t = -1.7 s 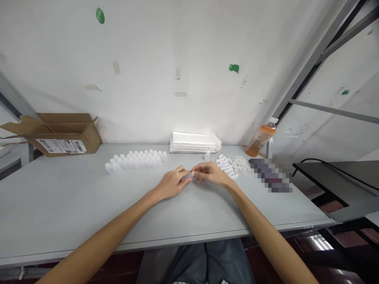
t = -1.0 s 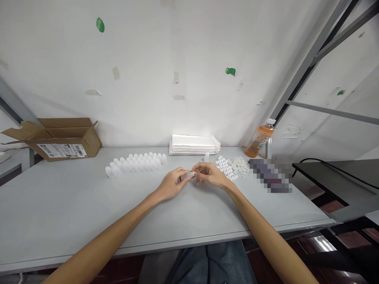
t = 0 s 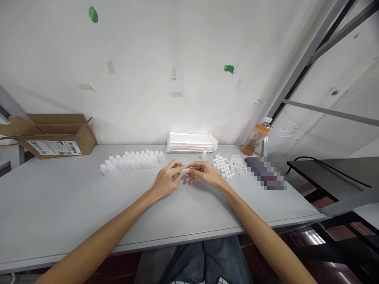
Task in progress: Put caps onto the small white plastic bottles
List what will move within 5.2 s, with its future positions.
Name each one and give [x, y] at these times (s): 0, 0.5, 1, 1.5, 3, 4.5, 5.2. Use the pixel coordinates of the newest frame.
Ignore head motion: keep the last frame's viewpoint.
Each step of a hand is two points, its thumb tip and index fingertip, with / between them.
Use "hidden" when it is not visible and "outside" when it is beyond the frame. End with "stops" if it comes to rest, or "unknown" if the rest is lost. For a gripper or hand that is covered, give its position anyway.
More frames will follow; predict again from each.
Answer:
thin white cap tether: [188, 170] [189, 171] [188, 175] [189, 178] [188, 170] [190, 167] [184, 167]
right hand: [188, 170]/[186, 170] [188, 172]/[187, 171] [189, 169]/[189, 169] [189, 172]/[186, 171] [187, 170]/[189, 168] [192, 163]/[188, 165] [191, 168]/[189, 170]

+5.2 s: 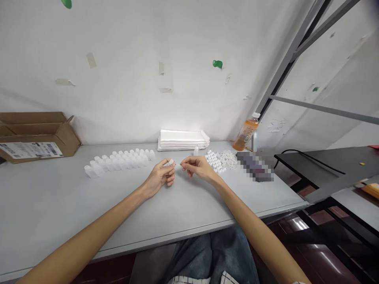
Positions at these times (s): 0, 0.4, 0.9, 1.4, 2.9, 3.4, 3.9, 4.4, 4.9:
small white plastic bottle: [169, 164] [170, 163] [172, 165] [177, 173] stops
left hand: [177, 164]/[174, 166] [175, 159]/[178, 162] [175, 163]/[178, 166] [177, 174]/[182, 171] [177, 171]/[183, 165] [179, 170]/[182, 165] [180, 173]/[184, 165] [180, 172]/[184, 165] [181, 170]/[184, 170]
right hand: [182, 165]/[181, 167] [182, 169]/[182, 171] [194, 158]/[194, 162] [200, 157]/[199, 161] [181, 172]/[179, 169] [180, 167]/[182, 174] [181, 169]/[180, 169] [179, 167]/[185, 176] [182, 168]/[180, 168]

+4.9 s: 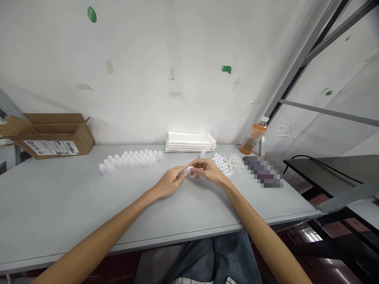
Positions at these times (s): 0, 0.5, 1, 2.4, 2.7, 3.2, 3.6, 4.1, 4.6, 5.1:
right hand: [190, 170]/[187, 169] [187, 166]/[194, 175] [193, 160]/[195, 173] [190, 168]/[189, 168] [190, 167]/[189, 168] [189, 167]/[189, 168] [189, 167]/[188, 168] [189, 169]/[187, 171] [189, 169]/[187, 170] [188, 166]/[186, 169]

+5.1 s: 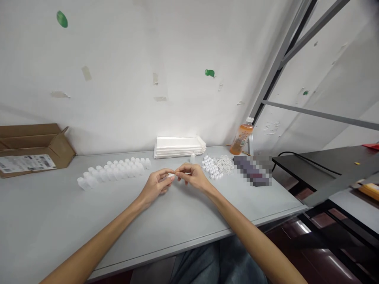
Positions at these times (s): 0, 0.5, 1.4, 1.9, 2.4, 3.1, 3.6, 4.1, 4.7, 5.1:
small white plastic bottle: [169, 177] [174, 177] [176, 180] [172, 176] [182, 160] [187, 159] stops
white bottle cap: [172, 176] [177, 173] [178, 177] [175, 174] [182, 157] [187, 155] stops
small white plastic bottle: [148, 163] [148, 163] [148, 163] [148, 163] [148, 163] [148, 163] [148, 163] [148, 163] [147, 163] [169, 172]
left hand: [176, 176]/[176, 176] [177, 179]/[177, 178] [180, 182]/[179, 182] [175, 178]/[176, 175] [183, 163]/[182, 164] [191, 162]/[187, 163] [192, 163]/[186, 164] [184, 169]/[182, 160] [149, 162]/[148, 162] [169, 171]/[170, 169]
right hand: [175, 173]/[174, 176] [180, 169]/[180, 172] [180, 172]/[181, 174] [191, 160]/[192, 154] [216, 151]/[213, 154] [205, 154]/[208, 159] [213, 151]/[213, 157] [213, 153]/[212, 159] [219, 151]/[217, 157] [226, 150]/[224, 154]

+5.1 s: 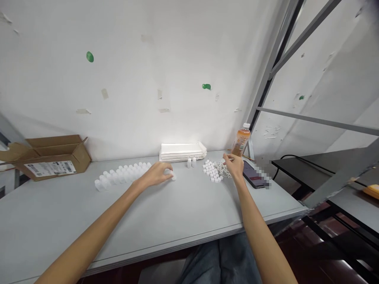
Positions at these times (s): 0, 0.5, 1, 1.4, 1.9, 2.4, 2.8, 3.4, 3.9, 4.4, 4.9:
small white plastic bottle: [172, 175] [175, 177] [182, 177] [184, 181] [186, 182] [182, 178] [184, 179] [183, 180] stops
thin white cap tether: hidden hidden hidden [228, 162] [223, 159] [189, 173] [189, 175] [188, 176] [187, 177] [188, 179] [187, 181]
left hand: [172, 174]/[173, 172] [178, 175]/[182, 168] [184, 179]/[183, 174] [186, 184]/[188, 177] [185, 185]/[190, 179] [185, 181]/[186, 174] [186, 182]/[188, 176] [186, 181]/[186, 169] [185, 181]/[186, 168] [184, 178]/[189, 174] [183, 176]/[185, 181]
right hand: [225, 154]/[223, 158] [229, 159]/[228, 159] [227, 163]/[228, 165] [228, 162]/[229, 164] [224, 158]/[226, 161] [191, 171]/[192, 174] [190, 176]/[191, 179] [188, 176]/[188, 178] [188, 178]/[187, 179] [188, 179]/[187, 181] [187, 185]/[186, 184]

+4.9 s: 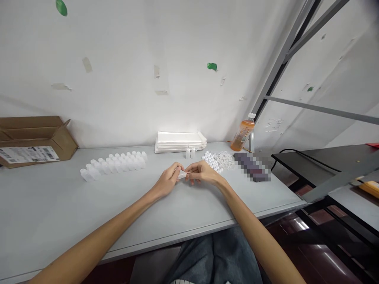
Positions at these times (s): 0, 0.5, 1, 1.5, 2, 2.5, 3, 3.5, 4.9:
left hand: [181, 167]/[183, 173] [181, 168]/[184, 172] [182, 171]/[185, 171] [183, 174]/[187, 171] [185, 175]/[187, 170] [184, 168]/[185, 172] [185, 165]/[181, 175] [184, 166]/[181, 174] [181, 174]/[185, 172]

